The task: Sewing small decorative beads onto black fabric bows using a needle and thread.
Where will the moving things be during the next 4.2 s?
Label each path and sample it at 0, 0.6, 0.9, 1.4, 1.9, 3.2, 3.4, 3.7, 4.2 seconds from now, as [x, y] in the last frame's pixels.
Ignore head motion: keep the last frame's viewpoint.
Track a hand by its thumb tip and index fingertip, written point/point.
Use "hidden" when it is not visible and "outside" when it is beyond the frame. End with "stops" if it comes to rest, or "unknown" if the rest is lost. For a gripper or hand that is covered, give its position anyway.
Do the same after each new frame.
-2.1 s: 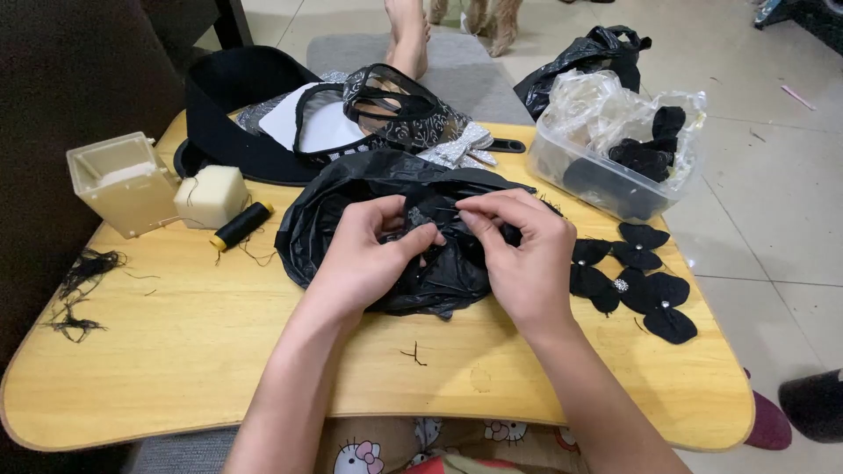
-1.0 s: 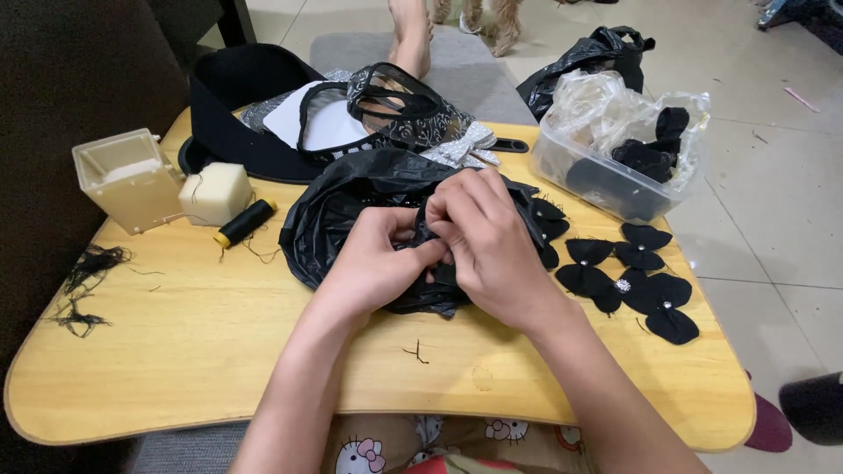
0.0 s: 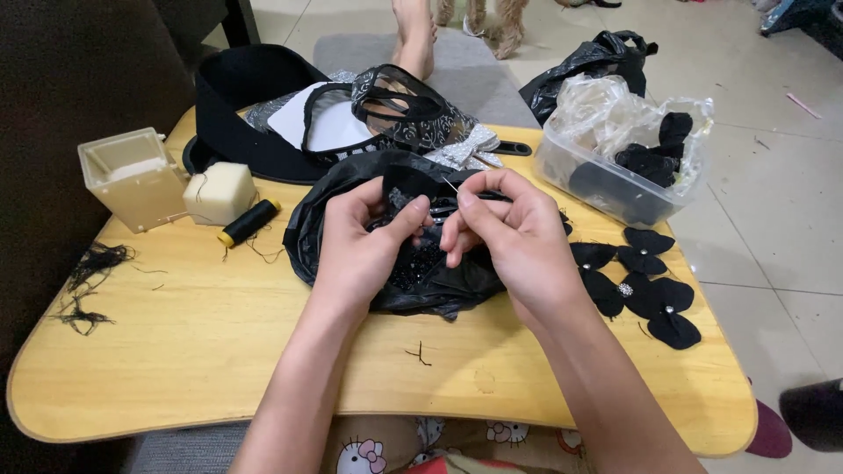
black fabric bow with rhinestone: [406, 198] [421, 209] [410, 217] [359, 208] [364, 198] [378, 214] [383, 213] [392, 247] [415, 260]
sewing needle with black thread: [452, 186] [480, 187] [543, 158] [634, 157] [631, 147] [399, 201] [396, 190] hidden hidden
black-handled metal thread snips: [445, 211] [445, 211] [445, 211] [445, 211] [445, 211] [419, 213] [424, 213] [455, 188] [463, 213]
left hand: [423, 201]/[424, 207] [428, 203]/[433, 226] [416, 218]/[418, 226] [363, 213]/[379, 176] [387, 207]/[385, 203] [386, 199]/[396, 198] [384, 191]/[392, 192] [393, 184]/[399, 185] [403, 192]/[411, 197]
right hand: [464, 195]/[460, 191] [485, 180]/[475, 179] [552, 163]/[544, 160] [638, 154]/[629, 150] [641, 152]/[631, 148] [439, 220]/[427, 217] [446, 214]/[432, 213] [469, 189]/[453, 186] [451, 207]/[449, 224]

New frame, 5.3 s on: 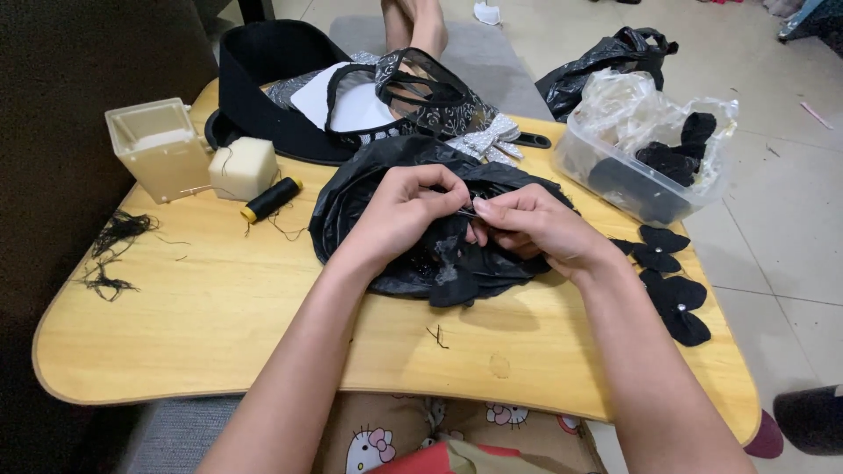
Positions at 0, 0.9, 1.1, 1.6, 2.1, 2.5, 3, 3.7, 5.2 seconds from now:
black fabric bow with rhinestone: [450, 276] [458, 248] [452, 245] [427, 231] [457, 195] [497, 163] [501, 163] [500, 163] [438, 163]
black-handled metal thread snips: [479, 215] [492, 219] [488, 216] [494, 204] [491, 204] stops
left hand: [466, 194]/[475, 202] [474, 202]/[484, 202] [472, 198]/[479, 200] [413, 163]/[424, 168] [415, 167]/[425, 177] [431, 193]/[440, 182] [441, 169]/[458, 177] [453, 181]/[460, 184] [430, 160]/[436, 150]
right hand: [476, 203]/[483, 244] [489, 200]/[497, 245] [489, 196]/[498, 242] [476, 215]/[472, 179] [463, 198]/[466, 192] [512, 166]/[509, 188] [517, 165]/[513, 182] [517, 168]/[510, 181] [470, 210]/[476, 202]

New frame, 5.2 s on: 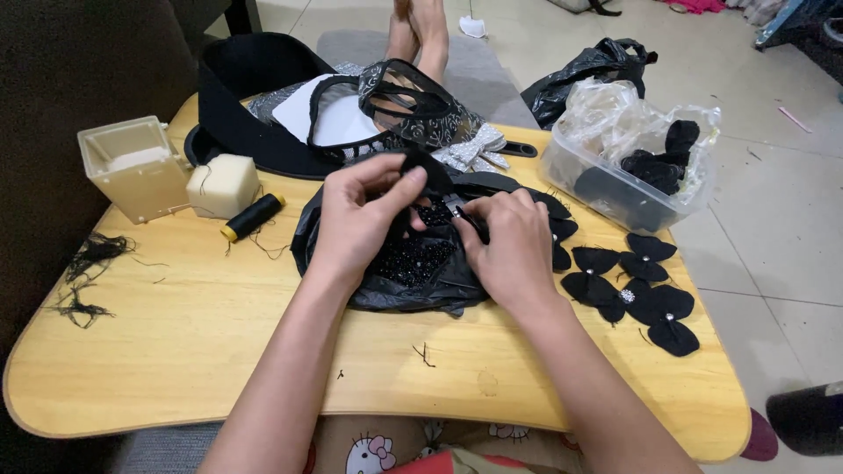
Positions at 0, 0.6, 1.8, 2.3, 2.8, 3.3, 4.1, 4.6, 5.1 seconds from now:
black fabric bow with rhinestone: [425, 176] [426, 194] [445, 225] [403, 215] [447, 191] [449, 183] [457, 182] [453, 178] [463, 184]
black-handled metal thread snips: [464, 219] [464, 219] [464, 219] [462, 220] [465, 241] stops
left hand: [417, 173]/[424, 164] [422, 184]/[429, 178] [445, 216]/[454, 213] [408, 170]/[425, 169] [399, 150]/[446, 197] [430, 190]/[440, 200] [432, 187]/[444, 206] [449, 221]/[449, 226] [453, 227]/[449, 232]
right hand: [460, 222]/[466, 213] [508, 211]/[492, 208] [487, 201]/[475, 237] [469, 212]/[468, 164] [476, 208]/[471, 194] [483, 199]/[463, 222] [479, 211]/[467, 217] [526, 188]/[482, 209] [485, 217]/[478, 219]

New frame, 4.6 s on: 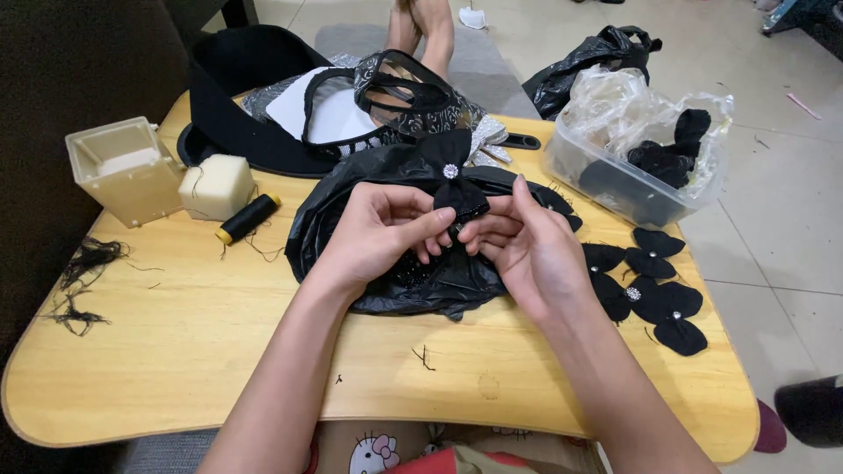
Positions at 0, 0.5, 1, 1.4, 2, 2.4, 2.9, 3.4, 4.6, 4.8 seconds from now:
black fabric bow with rhinestone: [450, 172] [460, 178] [459, 177] [464, 177] [462, 175] [464, 175] [469, 170] [468, 171] [455, 183] [446, 192]
left hand: [447, 217]/[447, 221] [451, 223]/[447, 227] [448, 222]/[447, 225] [450, 222]/[451, 224] [449, 221]/[450, 225] [448, 220]/[449, 224] [426, 175]/[445, 214] [442, 211]/[447, 219] [436, 177]/[444, 188] [437, 191]/[433, 198]
right hand: [525, 182]/[480, 204] [484, 212]/[476, 214] [513, 198]/[483, 206] [490, 211]/[481, 209] [497, 208]/[484, 209] [489, 207]/[479, 215] [496, 207]/[485, 208] [498, 205]/[486, 207] [485, 215]/[476, 218] [478, 220]/[467, 223]

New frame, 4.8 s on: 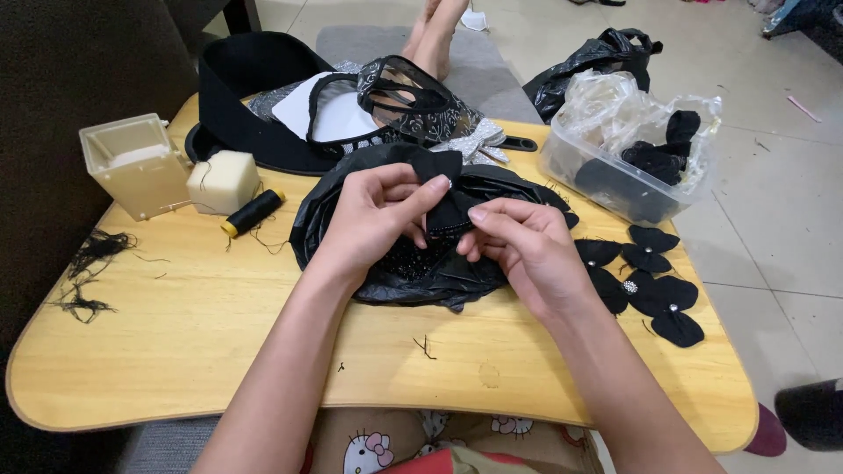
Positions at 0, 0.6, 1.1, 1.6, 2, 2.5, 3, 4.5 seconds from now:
black fabric bow with rhinestone: [445, 187] [439, 183] [437, 180] [388, 173] [385, 172] [407, 172] [408, 222] [408, 222]
sewing needle with black thread: hidden [445, 236] [438, 235] [509, 196] [496, 187] [479, 175] [462, 164] [620, 131]
left hand: [437, 186]/[432, 194] [439, 191]/[431, 181] [437, 187]/[431, 176] [376, 167]/[389, 147] [382, 157]/[393, 167] [413, 178]/[412, 189] [407, 167]/[415, 151] [372, 165]/[382, 181]
right hand: [476, 215]/[466, 218] [457, 238]/[454, 231] [452, 246]/[450, 232] [509, 202]/[511, 187] [505, 211]/[500, 206] [458, 189]/[450, 170] [469, 176]/[466, 165] [628, 135]/[618, 145]

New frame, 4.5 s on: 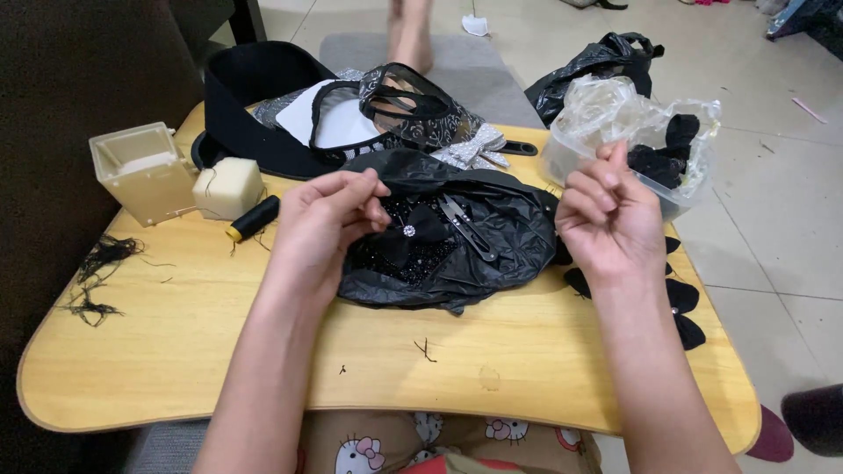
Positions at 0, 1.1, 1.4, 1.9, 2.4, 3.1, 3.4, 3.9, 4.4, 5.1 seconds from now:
sewing needle with black thread: [619, 137] [502, 147] [469, 174] [448, 186] [460, 175] [531, 137] [536, 140] [484, 163] [469, 170] [524, 133]
left hand: [373, 173]/[383, 189] [418, 170]/[439, 176] [382, 155]/[396, 158] [424, 190]/[438, 196] [430, 196]/[451, 199] [364, 168]/[382, 166] [365, 167]/[382, 167] [422, 191]/[433, 192] [426, 190]/[443, 191] [377, 174]/[394, 171]
right hand: [627, 141]/[617, 152] [505, 150]/[491, 158] [474, 174]/[466, 178] [450, 191]/[450, 173] [460, 183]/[467, 172] [533, 146]/[520, 147] [544, 145]/[530, 145] [483, 171]/[480, 167] [476, 178]/[473, 168] [529, 148]/[520, 147]

